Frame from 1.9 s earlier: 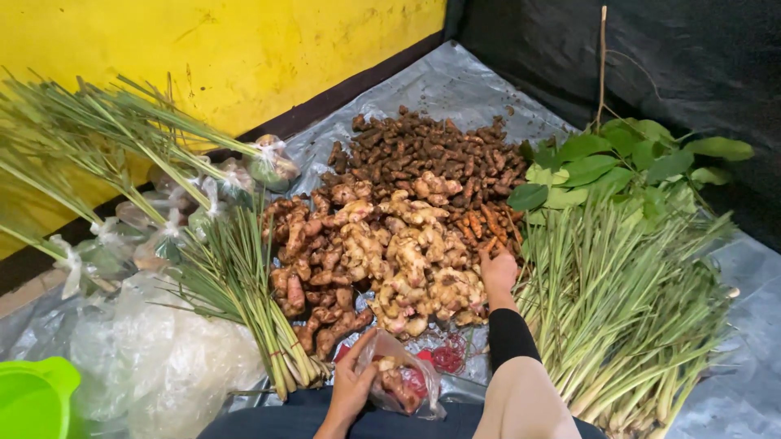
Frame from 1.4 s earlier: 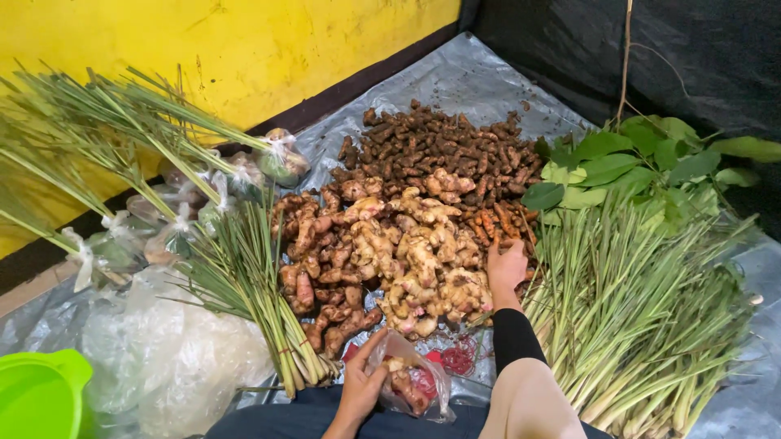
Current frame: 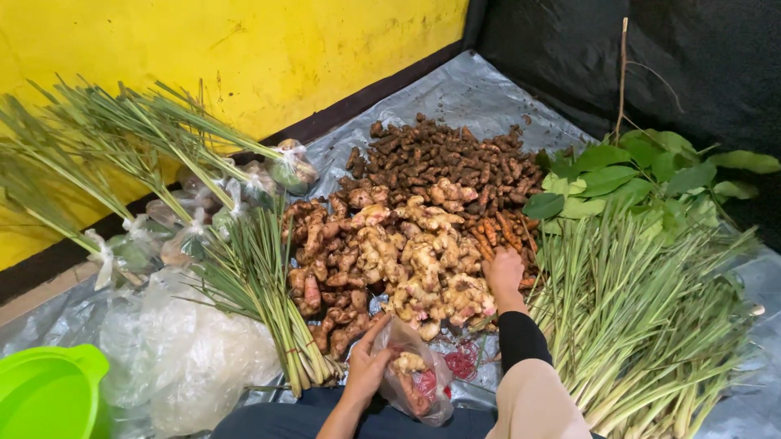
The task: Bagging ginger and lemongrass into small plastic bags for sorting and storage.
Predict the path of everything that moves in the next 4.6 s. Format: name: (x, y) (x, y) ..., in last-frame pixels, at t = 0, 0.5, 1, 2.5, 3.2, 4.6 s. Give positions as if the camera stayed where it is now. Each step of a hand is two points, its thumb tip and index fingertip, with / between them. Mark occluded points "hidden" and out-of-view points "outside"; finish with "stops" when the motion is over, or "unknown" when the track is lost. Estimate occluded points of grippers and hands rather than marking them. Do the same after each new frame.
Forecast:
handful of orange turmeric roots: (502, 254) (467, 292) (416, 374) (421, 376) (425, 372) (427, 379)
a few green bay leaves: hidden hidden hidden hidden (551, 244) (458, 317)
left hand: (390, 351)/(392, 314) (398, 340)/(393, 309) (392, 360)/(392, 330) (395, 355)/(397, 319) (401, 353)/(405, 316) (402, 346)/(411, 341)
right hand: (483, 261)/(499, 249) (446, 296)/(456, 278) (422, 369)/(426, 349) (520, 270)/(523, 260) (523, 253)/(538, 251) (478, 305)/(479, 306)

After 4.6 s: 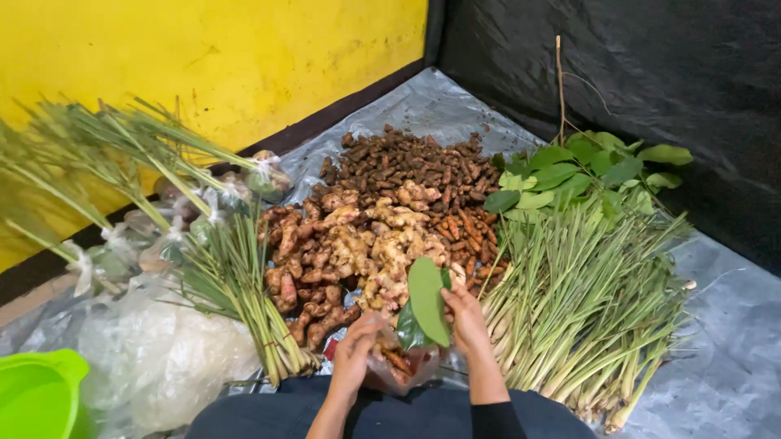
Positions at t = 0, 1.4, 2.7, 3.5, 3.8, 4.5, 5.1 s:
small clear plastic bag with ginger: (399, 360) (371, 380) (376, 375) (380, 390) (393, 380) (371, 386) (367, 384)
handful of orange turmeric roots: (398, 362) (375, 385) hidden hidden hidden hidden hidden
a few green bay leaves: (425, 304) (390, 374) (381, 378) (379, 393) (389, 383) hidden hidden
small bundle of lemongrass stalks: hidden hidden hidden (257, 311) (253, 305) (366, 270) (351, 306)
left hand: (373, 333)/(382, 328) (333, 351)/(329, 347) (350, 370)/(332, 346) (327, 372)/(312, 349) (337, 371)/(321, 352) (345, 349)/(348, 352) (342, 353)/(342, 345)
right hand: (443, 292)/(443, 293) (405, 375)/(403, 365) (367, 353)/(366, 344) (270, 374)/(270, 365) (268, 359)/(278, 329) (364, 377)/(370, 348) (376, 377)/(370, 362)

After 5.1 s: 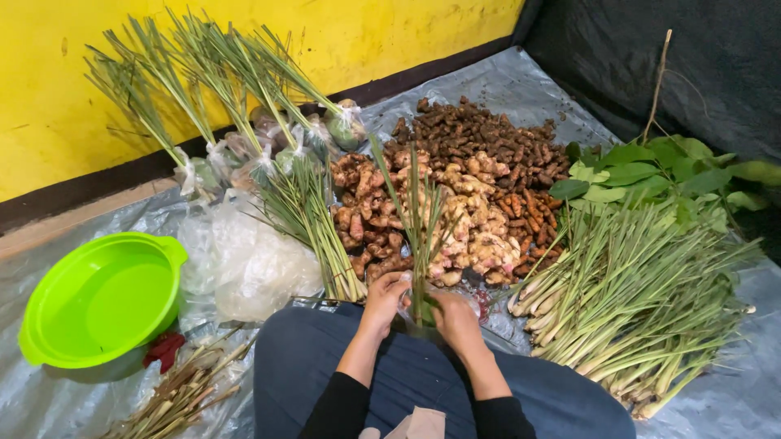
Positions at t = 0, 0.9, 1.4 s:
small clear plastic bag with ginger: (423, 313) (429, 330) (433, 327)
small bundle of lemongrass stalks: (421, 244) (435, 234) (443, 240)
left hand: (408, 281)/(407, 276) (438, 311)/(440, 308) (433, 280)/(445, 281)

